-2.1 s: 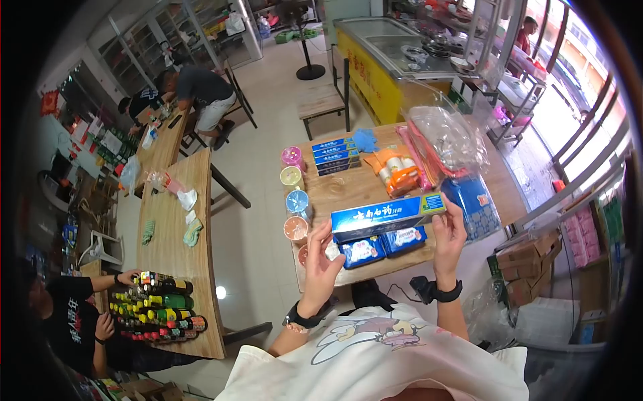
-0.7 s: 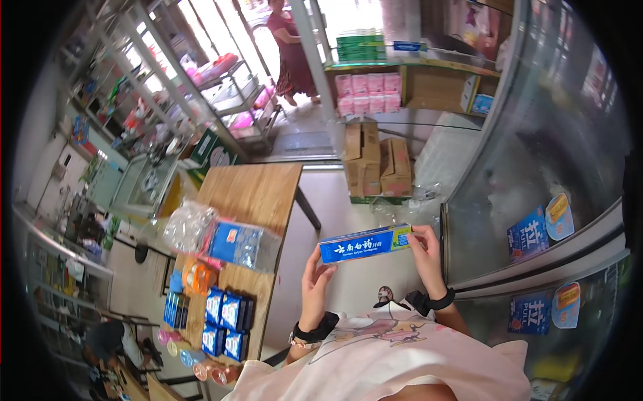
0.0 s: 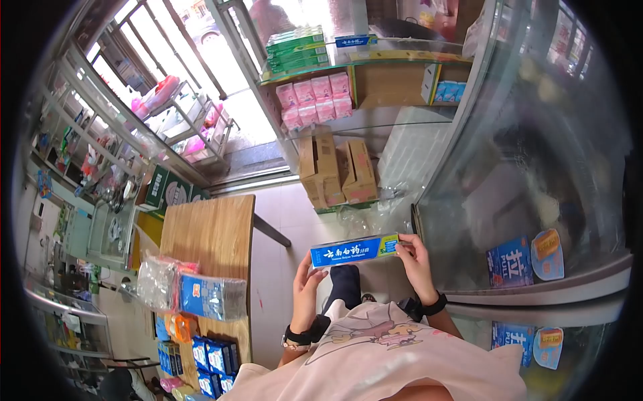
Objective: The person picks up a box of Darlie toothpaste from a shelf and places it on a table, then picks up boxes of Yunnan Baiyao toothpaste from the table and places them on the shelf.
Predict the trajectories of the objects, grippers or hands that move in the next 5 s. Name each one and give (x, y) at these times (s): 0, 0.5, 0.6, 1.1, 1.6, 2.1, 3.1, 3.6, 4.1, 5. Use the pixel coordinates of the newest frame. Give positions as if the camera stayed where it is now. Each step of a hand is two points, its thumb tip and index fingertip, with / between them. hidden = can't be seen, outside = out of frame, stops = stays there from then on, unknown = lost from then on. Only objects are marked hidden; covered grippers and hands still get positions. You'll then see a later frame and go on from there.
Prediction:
blue Yunnan Baiyao toothpaste box: (355, 251) (339, 149) (335, 140) (351, 67) (358, 46) (358, 43) (358, 43) (356, 44) (356, 44) hidden
left hand: (320, 274)/(315, 252) (308, 168)/(306, 150) (306, 159)/(304, 143) (325, 80)/(323, 69) (344, 48)/(342, 44) (348, 46)/(346, 43) (347, 44)/(330, 41) (342, 147)/(343, 140) (331, 283)/(329, 274) (316, 390)/(309, 383)
right hand: (397, 247)/(398, 237) (376, 151)/(379, 142) (368, 142)/(372, 134) (383, 75)/(386, 66) (378, 49)/(378, 44) (372, 45)/(379, 41) (373, 47)/(384, 41) (392, 104)/(392, 99) (331, 173)/(324, 168) (279, 369)/(269, 362)

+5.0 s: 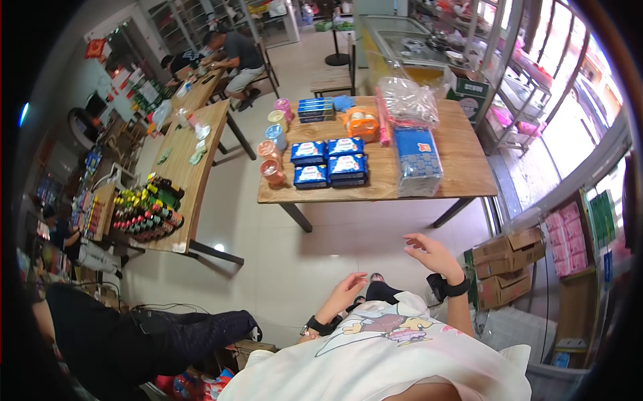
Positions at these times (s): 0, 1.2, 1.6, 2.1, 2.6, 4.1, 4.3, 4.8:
blue Yunnan Baiyao toothpaste box: (316, 112) (316, 112) (316, 112) (316, 112) (316, 112) (417, 179) (445, 224) (475, 263)
left hand: (363, 283)/(366, 274) (321, 154)/(324, 151) (306, 110)/(310, 112) (296, 111)/(296, 113) (304, 115)/(301, 113) (380, 171)/(387, 139) (410, 207)/(424, 173) (446, 244)/(467, 216)
right hand: (408, 250)/(408, 238) (340, 135)/(338, 131) (327, 105)/(330, 107) (327, 121)/(337, 115) (326, 117)/(336, 113) (422, 222)/(443, 214) (442, 275)/(466, 271) (459, 305)/(483, 306)

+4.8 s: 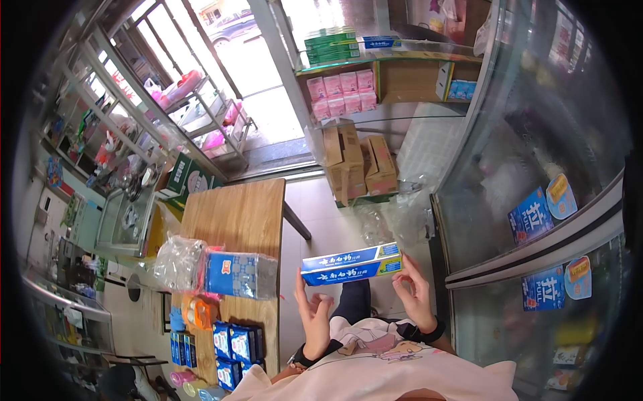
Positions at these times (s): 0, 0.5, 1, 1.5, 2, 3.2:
blue Yunnan Baiyao toothpaste box: (352, 265) (348, 162) (347, 140) (379, 124) (396, 56) (386, 46)
left hand: (327, 302)/(299, 272) (324, 196)/(303, 170) (324, 171)/(309, 148) (352, 153)/(343, 131) (376, 76)/(367, 61) (374, 46)/(369, 42)
right hand: (396, 283)/(402, 255) (388, 187)/(394, 162) (378, 163)/(386, 141) (405, 146)/(417, 131) (418, 69)/(423, 58) (399, 46)/(397, 42)

